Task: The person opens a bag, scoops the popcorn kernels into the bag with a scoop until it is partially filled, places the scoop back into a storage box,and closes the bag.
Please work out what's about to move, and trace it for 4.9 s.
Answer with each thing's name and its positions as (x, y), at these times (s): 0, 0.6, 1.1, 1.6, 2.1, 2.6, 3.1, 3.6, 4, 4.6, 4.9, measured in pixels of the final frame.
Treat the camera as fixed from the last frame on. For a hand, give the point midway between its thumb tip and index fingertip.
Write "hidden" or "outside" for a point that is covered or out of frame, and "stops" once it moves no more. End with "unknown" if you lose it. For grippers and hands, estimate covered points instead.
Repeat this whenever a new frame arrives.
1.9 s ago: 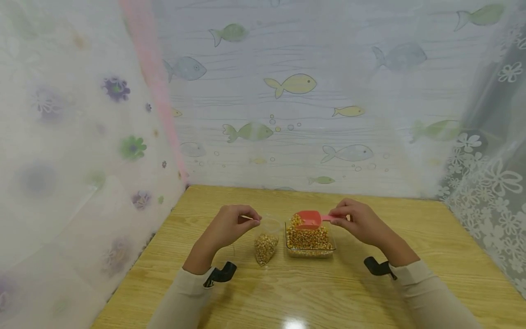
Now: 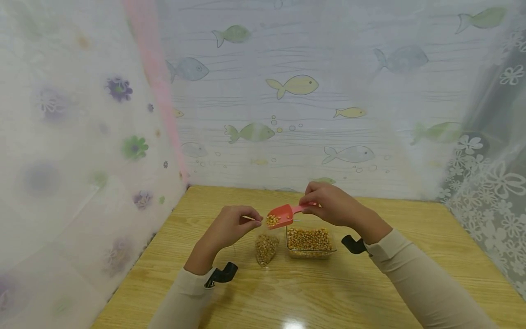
pink plastic scoop: (286, 214) (284, 215) (284, 215) (282, 215) (290, 210) (317, 225) (317, 236) (316, 238) (338, 239) stops
left hand: (260, 224) (260, 224) (260, 224) (260, 225) (259, 224) (260, 223) (260, 224) (260, 224) (261, 224) (263, 213) (265, 216)
right hand: (299, 212) (296, 212) (294, 212) (293, 210) (307, 212) (330, 227) (329, 236) (319, 233) (283, 241) (270, 237) (272, 237)

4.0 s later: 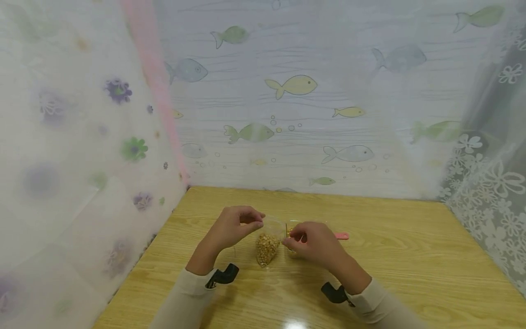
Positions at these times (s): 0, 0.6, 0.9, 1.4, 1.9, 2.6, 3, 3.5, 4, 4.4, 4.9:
left hand: (261, 224) (263, 214) (265, 216) (266, 225) (259, 226) (261, 235) (259, 236) (260, 238) (260, 238) (264, 238) (267, 240)
right hand: (283, 241) (269, 237) (271, 237) (278, 235) (282, 232) (279, 237) (279, 238) (278, 239) (279, 240) (276, 239) (271, 241)

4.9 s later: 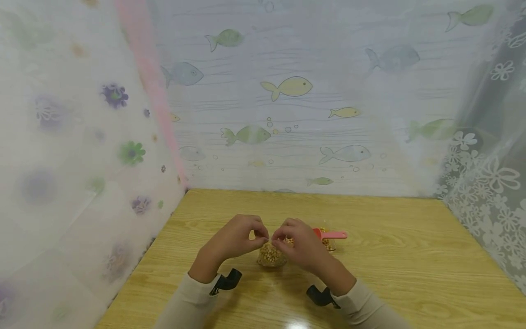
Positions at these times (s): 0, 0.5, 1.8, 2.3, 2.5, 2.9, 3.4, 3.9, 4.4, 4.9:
clear plastic bag of popcorn kernels: (271, 253) (270, 253) (269, 252) (268, 253) (268, 254) (269, 253) (270, 251) (271, 251) (266, 247) (261, 234)
left hand: (265, 241) (264, 240) (259, 239) (258, 239) (257, 239) (254, 237) (252, 238) (251, 236) (247, 228) (241, 219)
right hand: (269, 242) (269, 242) (268, 239) (262, 238) (262, 237) (267, 237) (276, 238) (285, 240) (284, 233) (275, 221)

